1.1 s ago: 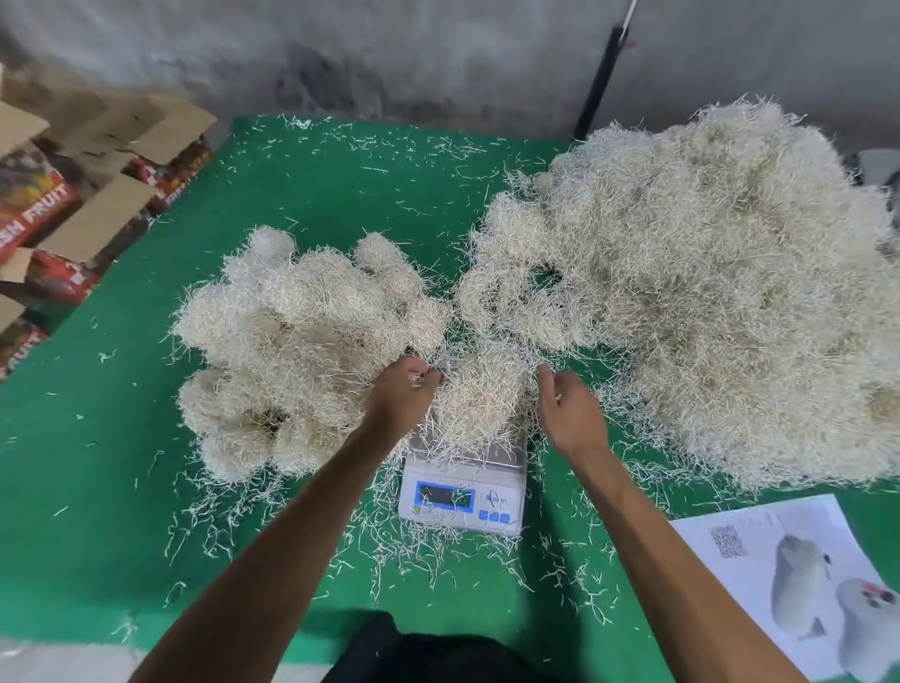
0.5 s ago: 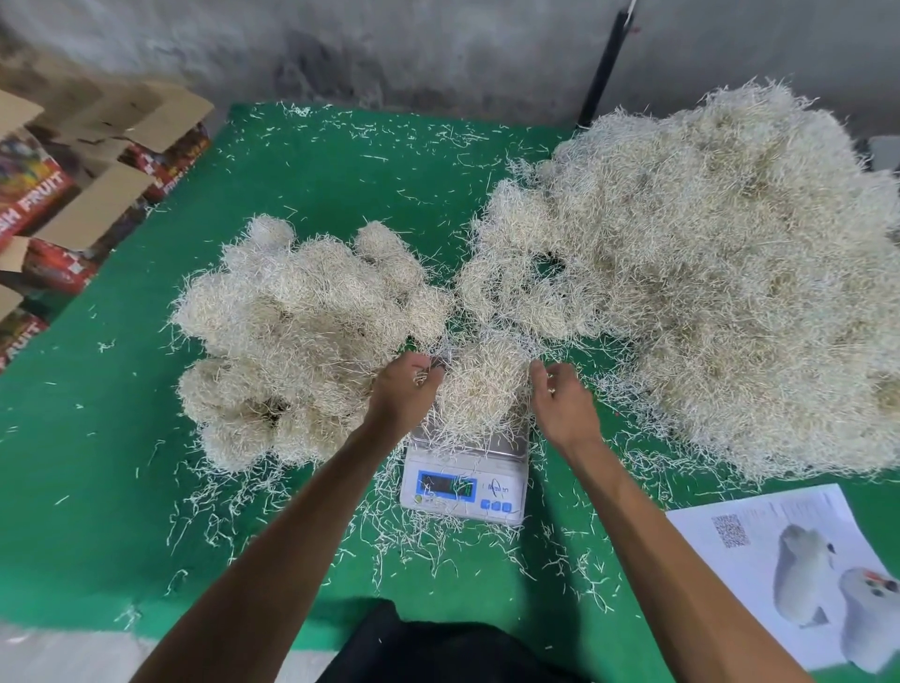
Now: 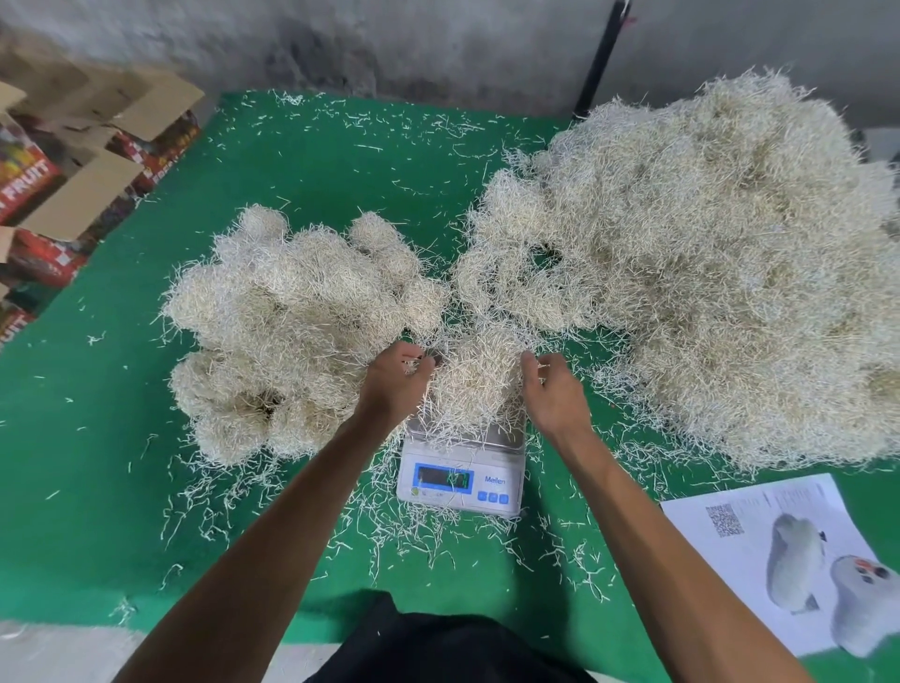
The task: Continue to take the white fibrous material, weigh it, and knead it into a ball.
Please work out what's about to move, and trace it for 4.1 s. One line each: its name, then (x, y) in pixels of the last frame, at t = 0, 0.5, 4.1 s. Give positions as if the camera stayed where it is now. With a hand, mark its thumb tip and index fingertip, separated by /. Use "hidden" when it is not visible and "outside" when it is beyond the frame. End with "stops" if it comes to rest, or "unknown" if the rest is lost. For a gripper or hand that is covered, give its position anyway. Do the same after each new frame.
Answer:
small clump of white fibers: (475, 379) (466, 384) (362, 271)
left hand: (431, 359)/(419, 352) (440, 352)/(435, 375) (333, 248)/(353, 255)
right hand: (527, 346)/(543, 355) (477, 342)/(501, 333) (392, 266)/(375, 250)

